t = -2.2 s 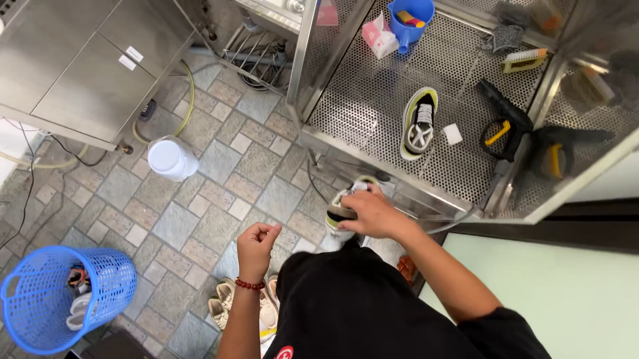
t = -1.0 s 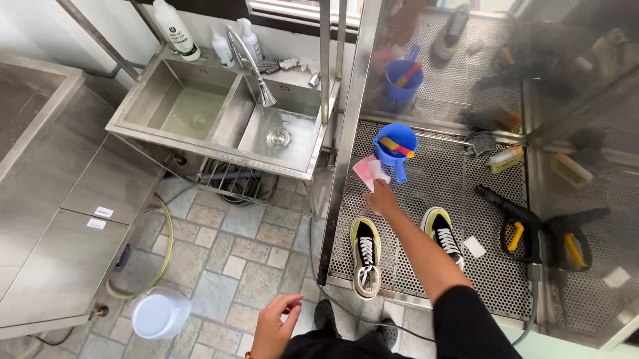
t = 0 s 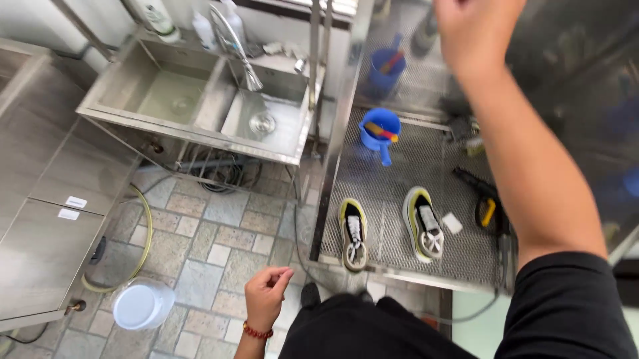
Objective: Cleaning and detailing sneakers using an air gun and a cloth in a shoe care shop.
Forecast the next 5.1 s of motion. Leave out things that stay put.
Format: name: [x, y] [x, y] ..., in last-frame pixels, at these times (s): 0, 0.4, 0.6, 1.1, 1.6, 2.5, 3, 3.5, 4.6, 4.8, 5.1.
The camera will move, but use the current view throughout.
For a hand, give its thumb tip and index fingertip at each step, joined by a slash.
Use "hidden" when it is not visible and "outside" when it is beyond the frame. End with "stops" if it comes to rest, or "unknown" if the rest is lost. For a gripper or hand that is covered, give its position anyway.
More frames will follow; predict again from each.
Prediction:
black and yellow-green sneaker: [353, 234] [353, 234] [353, 234] [323, 250] [314, 247] [329, 255] stops
black and yellow-green sneaker: [423, 224] [423, 224] [423, 224] [423, 224] [421, 257] [397, 268] [383, 281] [395, 251] [394, 243] [392, 246] [387, 249]
black air gun with yellow trigger: [484, 197] [484, 197] [484, 197] [484, 197] [484, 197] [477, 219] [502, 259] [502, 305] [541, 350] stops
left hand: [289, 271]/[287, 272] [350, 289]/[342, 291] [369, 288]/[366, 284] [324, 277]/[313, 263] [314, 270]/[308, 254] [362, 282]/[351, 285] [342, 290]/[334, 299] [360, 255]/[345, 268] [370, 247]/[356, 257] [369, 251]/[355, 259] [366, 255]/[352, 265]

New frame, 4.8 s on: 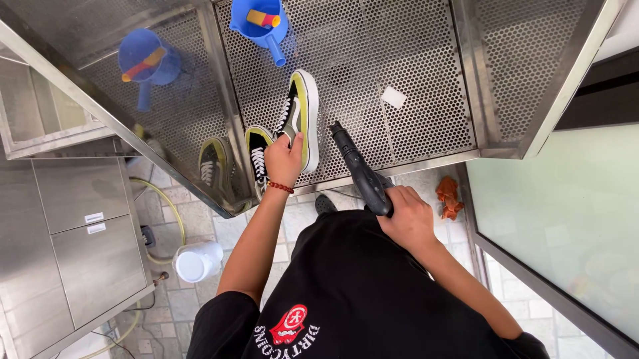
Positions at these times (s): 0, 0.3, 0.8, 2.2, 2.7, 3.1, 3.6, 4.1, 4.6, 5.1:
black and yellow-green sneaker: [299, 120] [297, 125] [298, 132] [315, 149] [316, 159] [310, 162] [314, 163] [312, 160] [316, 153] [310, 155]
black air gun with yellow trigger: [361, 171] [360, 168] [360, 169] [387, 164] [387, 166] [387, 165] [385, 167] [388, 165] [384, 167] [378, 169]
left hand: [301, 134]/[294, 148] [300, 139]/[292, 155] [297, 143]/[288, 159] [330, 177]/[320, 186] [327, 129]/[299, 114] [305, 120]/[289, 117] [321, 129]/[299, 124] [288, 134]/[284, 134] [319, 174]/[314, 168] [311, 165]/[307, 178]
right hand: [380, 207]/[387, 195] [381, 205]/[387, 194] [381, 206]/[385, 191] [397, 203]/[401, 192] [397, 208]/[401, 192] [398, 208]/[401, 191] [397, 208]/[400, 194] [397, 208]/[400, 193] [395, 208]/[398, 194] [390, 210]/[394, 195]

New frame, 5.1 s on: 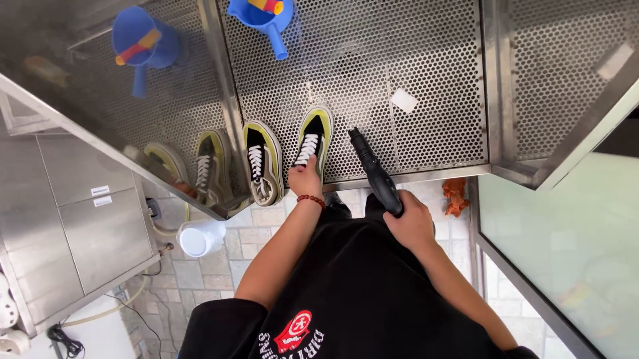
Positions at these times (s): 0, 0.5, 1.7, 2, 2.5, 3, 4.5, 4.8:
black and yellow-green sneaker: [313, 145] [299, 127] [288, 127] [281, 118] [278, 106] [275, 89] [264, 78] [262, 76]
black air gun with yellow trigger: [376, 173] [365, 179] [353, 181] [350, 182] [352, 181] [352, 172] [346, 183] [346, 183]
left hand: [312, 156]/[308, 169] [281, 142]/[271, 155] [266, 139]/[255, 151] [261, 131]/[250, 143] [258, 122]/[242, 137] [254, 107]/[238, 125] [244, 95]/[226, 111] [241, 94]/[224, 111]
right hand: [389, 212]/[395, 196] [381, 218]/[390, 201] [377, 214]/[379, 199] [377, 215]/[378, 198] [377, 212]/[381, 197] [388, 206]/[386, 186] [384, 212]/[382, 196] [383, 214]/[380, 196]

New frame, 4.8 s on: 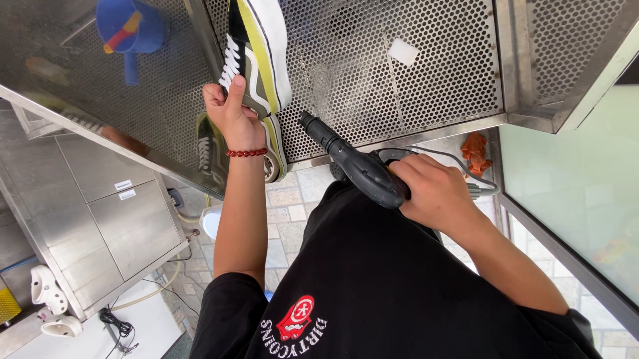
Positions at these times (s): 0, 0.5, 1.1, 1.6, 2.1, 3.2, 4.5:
black and yellow-green sneaker: [257, 55] [255, 55] [254, 59] [255, 58] [248, 54] [235, 46] [278, 72]
black air gun with yellow trigger: [355, 162] [356, 165] [360, 149] [364, 154] [360, 163] [361, 165] [387, 174]
left hand: [236, 77]/[221, 97] [230, 78]/[219, 97] [236, 79]/[219, 101] [228, 74]/[216, 92] [218, 70]/[209, 87] [200, 60]/[201, 85] [311, 113]/[304, 84]
right hand: [398, 191]/[393, 173] [399, 193]/[394, 175] [404, 182]/[400, 161] [402, 184]/[403, 166] [404, 192]/[401, 173] [407, 193]/[403, 174] [416, 210]/[416, 188]

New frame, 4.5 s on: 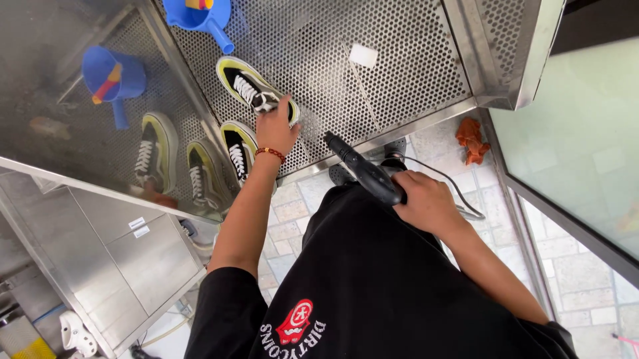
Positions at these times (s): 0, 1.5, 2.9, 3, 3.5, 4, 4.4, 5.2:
black and yellow-green sneaker: [256, 90] [203, 97] [207, 98] [206, 98] [206, 96] [213, 97] [215, 98] [221, 99]
black air gun with yellow trigger: [365, 170] [345, 172] stops
left hand: [293, 123]/[281, 97] [264, 121]/[257, 98] [263, 121]/[257, 98] [262, 122]/[256, 98] [261, 122]/[253, 100] [261, 123]/[251, 98] [260, 123]/[246, 96] [258, 120]/[240, 92]

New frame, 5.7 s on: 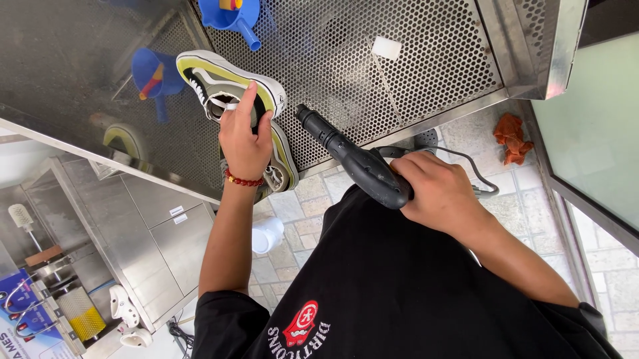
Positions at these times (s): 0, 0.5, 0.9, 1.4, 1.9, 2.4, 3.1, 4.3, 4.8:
black and yellow-green sneaker: [231, 86] [232, 75] [239, 66] [233, 73] [228, 77] [242, 83] [239, 88] [203, 20] [209, 46]
black air gun with yellow trigger: [354, 159] [354, 156] [354, 153] [356, 126] [347, 109] [345, 88] [347, 98] [340, 114] [328, 98]
left hand: [268, 113]/[252, 85] [269, 120]/[259, 93] [268, 129]/[261, 104] [263, 137]/[264, 117] [259, 142]/[272, 128] [265, 153]/[287, 141] [271, 151]/[289, 137] outside [187, 3]/[187, 5]
right hand: [398, 188]/[397, 170] [396, 186]/[395, 167] [391, 183]/[391, 166] [393, 166]/[390, 142] [388, 151]/[385, 129] [386, 136]/[386, 114] [382, 144]/[390, 126] [391, 172]/[383, 142] [383, 157]/[370, 126]

